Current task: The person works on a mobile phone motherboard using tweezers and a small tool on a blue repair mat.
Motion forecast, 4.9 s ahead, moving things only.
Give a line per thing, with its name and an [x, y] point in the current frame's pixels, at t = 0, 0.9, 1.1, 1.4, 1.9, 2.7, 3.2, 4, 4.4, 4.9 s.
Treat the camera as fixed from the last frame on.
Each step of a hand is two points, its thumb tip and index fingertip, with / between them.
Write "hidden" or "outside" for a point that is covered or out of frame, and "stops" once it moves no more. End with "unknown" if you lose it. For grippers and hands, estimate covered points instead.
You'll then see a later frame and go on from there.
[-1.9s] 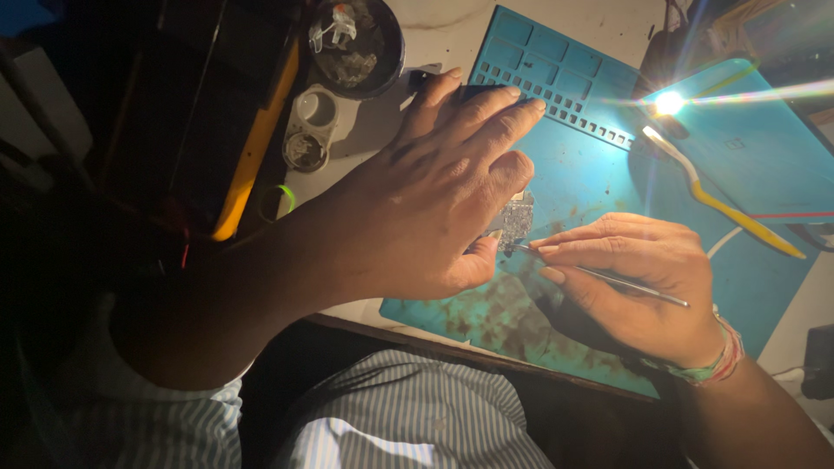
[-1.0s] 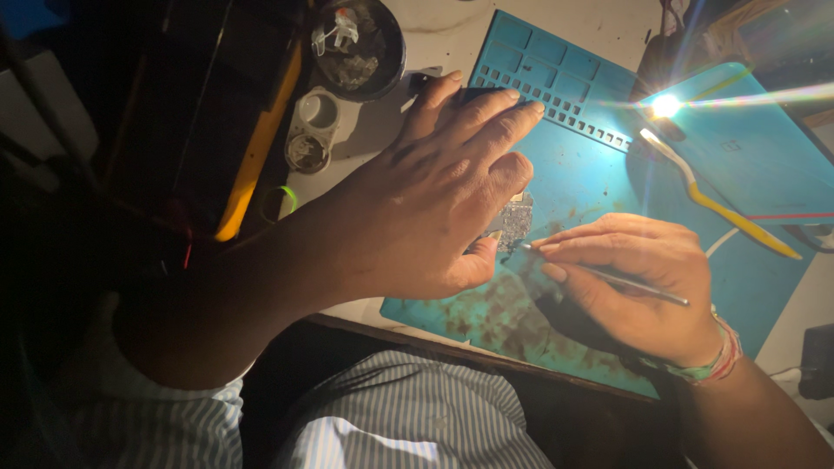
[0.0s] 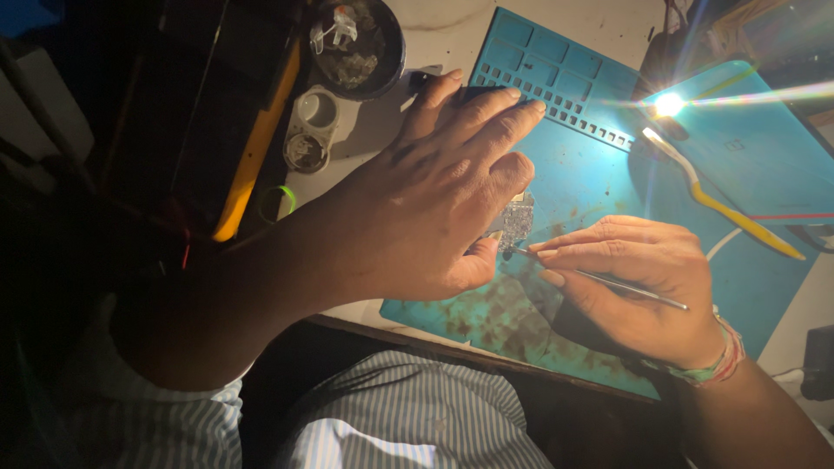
small phone motherboard: [516, 223] [518, 225] [518, 226] [514, 222] [508, 215] [494, 225] [482, 233] [486, 234] [484, 236] [481, 240]
metal tweezers: [602, 279] [599, 284] [621, 265] [620, 253] [675, 249] [657, 228] [638, 222] [619, 246] [606, 253] [607, 256]
left hand: [486, 242]/[505, 174] [490, 247]/[506, 178] [489, 245]/[522, 192] [542, 234]/[524, 216] [513, 243]/[468, 195] [491, 257]/[497, 178] [481, 207]/[469, 166] [491, 216]/[480, 177] stops
right hand: [555, 278]/[551, 258] [559, 280]/[549, 260] [567, 260]/[572, 238] [582, 248]/[580, 217] [666, 230]/[638, 213] [603, 214]/[624, 192] [571, 211]/[575, 199] [565, 240]/[567, 228] [555, 247]/[561, 235] [554, 249]/[560, 237]

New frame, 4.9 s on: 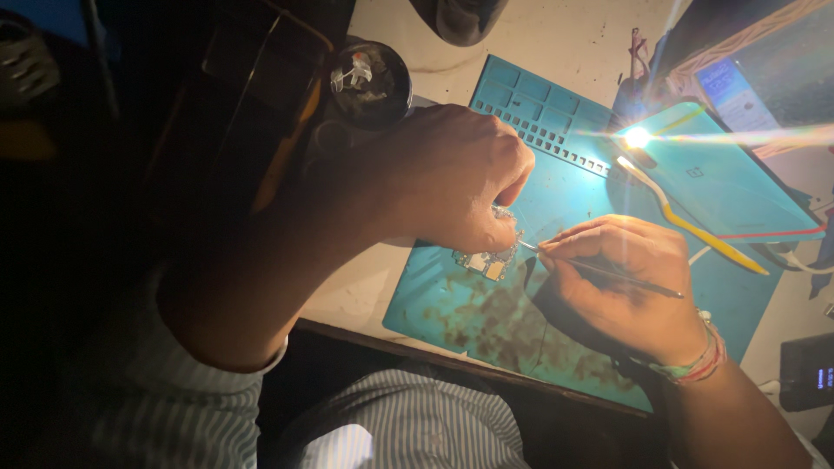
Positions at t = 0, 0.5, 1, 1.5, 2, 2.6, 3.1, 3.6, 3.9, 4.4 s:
small phone motherboard: [486, 255] [483, 253] [481, 264] [486, 255] [487, 254] [488, 254] [500, 243] stops
left hand: [495, 235]/[484, 203] [541, 200]/[493, 186] [487, 218]/[476, 201] [496, 224]/[495, 207] [505, 227]/[496, 207] [504, 226]/[497, 208] [483, 257]/[492, 206] [478, 271]/[496, 210] [481, 274]/[495, 212] [480, 275]/[503, 212]

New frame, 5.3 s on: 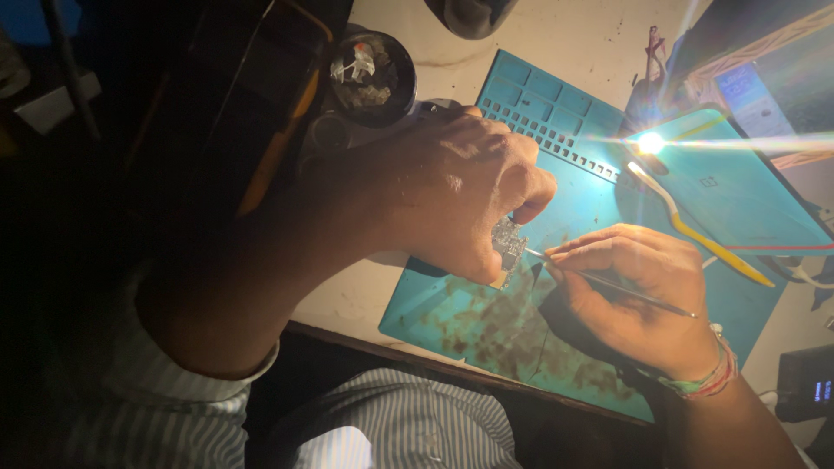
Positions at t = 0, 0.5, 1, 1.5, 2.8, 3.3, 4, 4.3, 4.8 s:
right hand: [561, 274]/[565, 261] [562, 274]/[563, 260] [561, 275]/[562, 262] [560, 276]/[563, 263] [561, 279]/[563, 264] [560, 289]/[562, 271] stops

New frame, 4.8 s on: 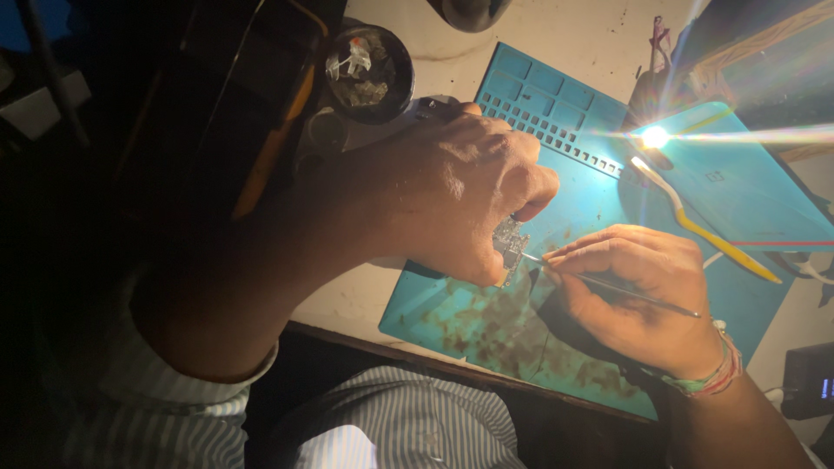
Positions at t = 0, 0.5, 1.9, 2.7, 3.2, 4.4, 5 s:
metal tweezers: [611, 285] [610, 286] [630, 278] [613, 277] stops
right hand: [561, 285]/[562, 265] [561, 285]/[562, 265] [575, 269]/[580, 249] [570, 278]/[567, 260] stops

